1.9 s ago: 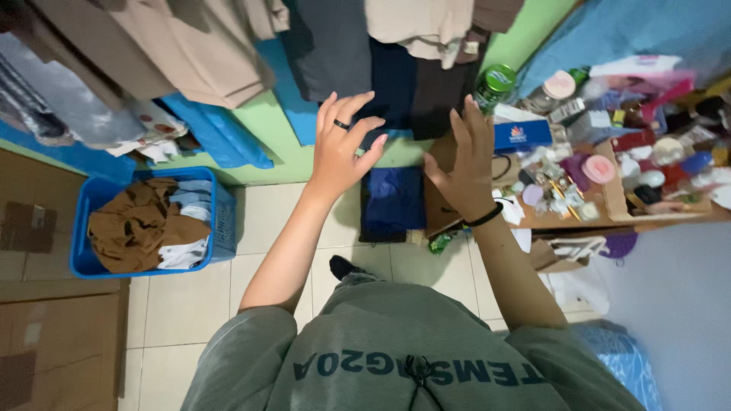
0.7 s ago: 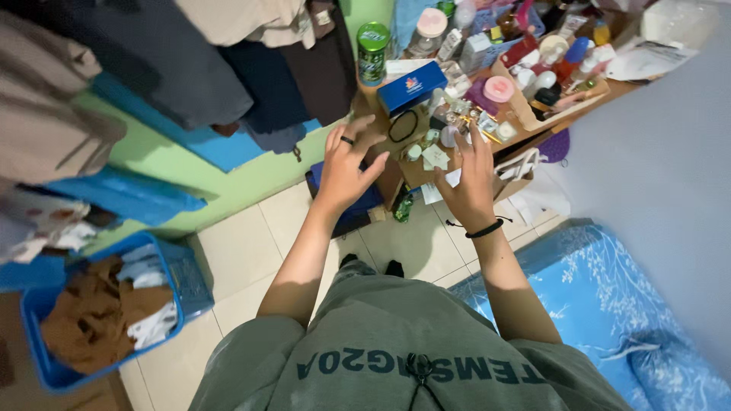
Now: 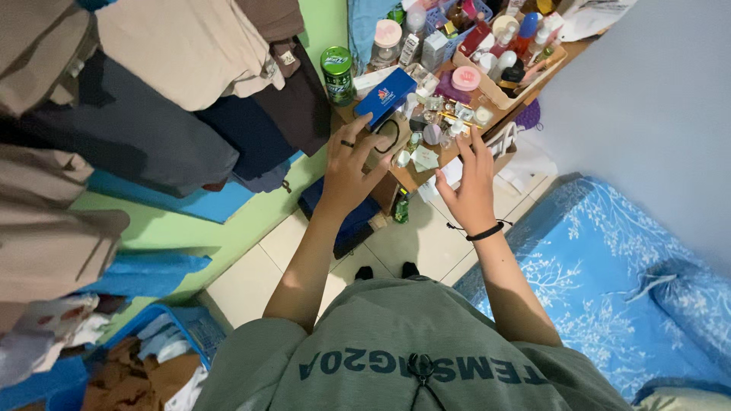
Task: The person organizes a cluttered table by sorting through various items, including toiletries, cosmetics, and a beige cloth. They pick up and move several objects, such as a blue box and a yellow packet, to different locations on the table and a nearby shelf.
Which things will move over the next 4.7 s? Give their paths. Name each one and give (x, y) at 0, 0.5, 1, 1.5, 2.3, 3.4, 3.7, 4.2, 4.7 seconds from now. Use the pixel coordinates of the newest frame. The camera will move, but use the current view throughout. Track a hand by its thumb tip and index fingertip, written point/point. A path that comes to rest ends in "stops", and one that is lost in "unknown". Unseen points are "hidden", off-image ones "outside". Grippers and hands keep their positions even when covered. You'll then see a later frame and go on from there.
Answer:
left hand: (388, 157)/(382, 139) (376, 161)/(371, 143) (381, 169)/(379, 149) (412, 168)/(411, 148) (489, 169)/(488, 151) (518, 149)/(519, 133) (524, 124)/(524, 106) (526, 99)/(528, 82) (538, 73)/(536, 57)
right hand: (438, 173)/(460, 135) (425, 182)/(450, 148) (428, 193)/(457, 164) (455, 193)/(486, 164) (538, 191)/(568, 165) (557, 175)/(583, 149) (552, 153)/(577, 125) (559, 124)/(583, 95) (567, 98)/(585, 65)

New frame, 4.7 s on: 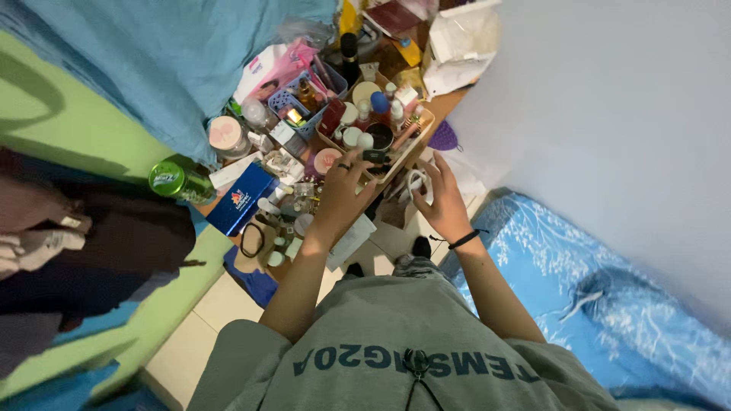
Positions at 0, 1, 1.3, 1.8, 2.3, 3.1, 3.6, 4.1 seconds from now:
left hand: (374, 181)/(369, 164) (368, 182)/(354, 169) (359, 197)/(347, 184) (325, 214)/(313, 203) (304, 223)/(294, 216) (308, 216)/(298, 210) (316, 209)/(305, 203) (329, 201)/(318, 195)
right hand: (414, 195)/(422, 162) (409, 166)/(402, 135) (396, 177)/(386, 144) (364, 189)/(352, 162) (354, 197)/(344, 166) (356, 189)/(342, 161) (360, 177)/(346, 150) (368, 170)/(354, 147)

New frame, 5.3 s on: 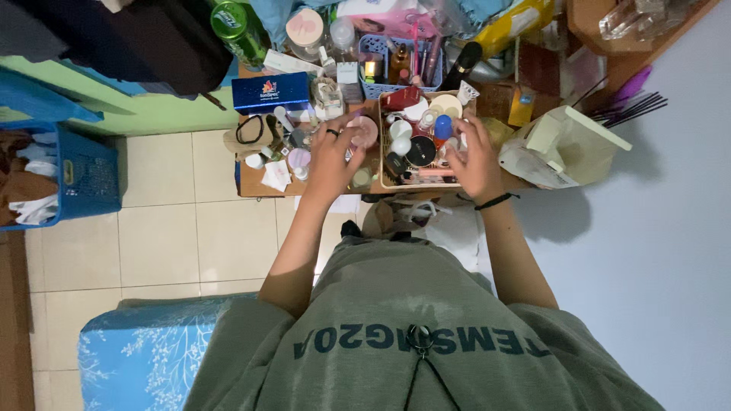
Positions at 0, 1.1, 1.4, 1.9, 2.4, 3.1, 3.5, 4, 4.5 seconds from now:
beige ribbed cloth: (247, 135) (247, 135) (247, 135) (247, 135) (238, 126) (254, 121) (217, 104) (251, 104) (330, 90)
black hair tie: (249, 129) (249, 129) (249, 129) (249, 129) (248, 122) (246, 114) (203, 101) (232, 89) (282, 106)
left hand: (361, 150)/(358, 133) (306, 135)/(309, 123) (278, 115)/(278, 105) (261, 105)/(263, 83) (297, 135)/(274, 117) (254, 120)/(252, 108) (223, 113)/(218, 103) (267, 99)/(269, 84) (303, 109)/(306, 98)
right hand: (447, 147)/(455, 118) (418, 135)/(422, 109) (398, 129)/(398, 102) (359, 118)/(353, 92) (325, 122)/(321, 101) (316, 125)/(310, 104) (313, 123)/(307, 100) (301, 131)/(298, 83) (374, 87)/(371, 69)

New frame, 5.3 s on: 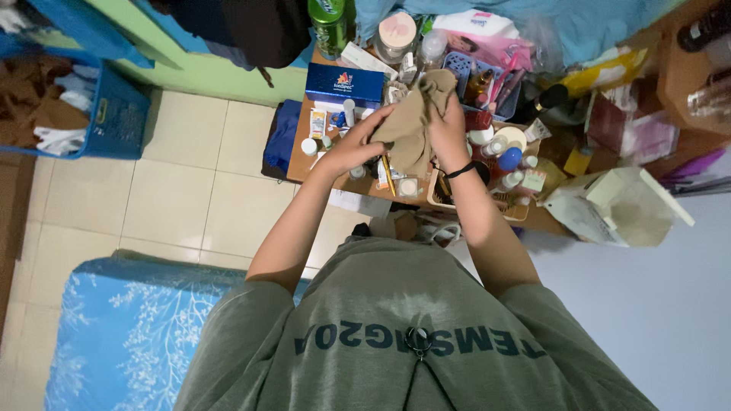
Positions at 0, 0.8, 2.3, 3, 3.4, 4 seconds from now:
beige ribbed cloth: (413, 123) (420, 229) outside outside outside hidden
left hand: (385, 150)/(397, 104) (313, 128)/(322, 117) (47, 218)/(71, 200) (15, 156)/(43, 146) (16, 94)/(31, 86) (57, 15)/(70, 6)
right hand: (427, 98)/(431, 81) (373, 125)/(371, 81) (155, 136)/(179, 150) (81, 142)/(75, 122) (98, 115)/(42, 66) outside

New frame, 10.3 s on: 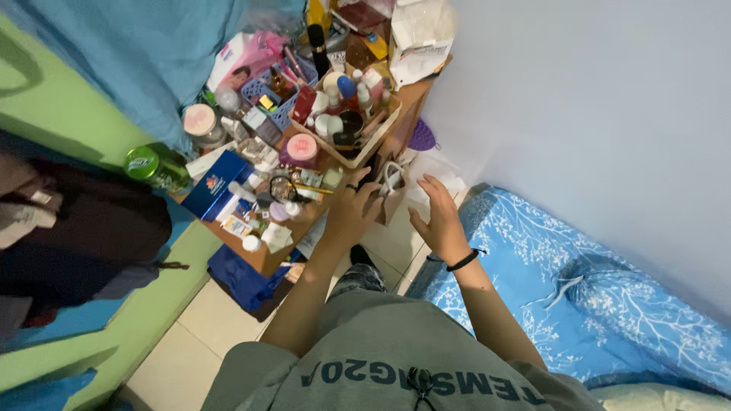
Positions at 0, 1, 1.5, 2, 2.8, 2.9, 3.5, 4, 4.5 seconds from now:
white paper packet: (418, 63) (418, 63) (418, 63) (418, 63) (418, 111) stops
left hand: (380, 201)/(377, 187) (366, 142)/(361, 131) (356, 121)/(351, 109) (364, 107)/(357, 96) (422, 106)/(407, 91) (424, 105)/(407, 90) (424, 103)/(399, 95) (420, 105)/(393, 96) (421, 102)/(394, 90)
right hand: (410, 211)/(420, 179) (406, 144)/(406, 121) (402, 112)/(401, 95) (411, 85)/(410, 76) (426, 88)/(427, 67) (429, 89)/(431, 67) (428, 87)/(429, 71) (424, 79)/(426, 77) (423, 84)/(428, 78)

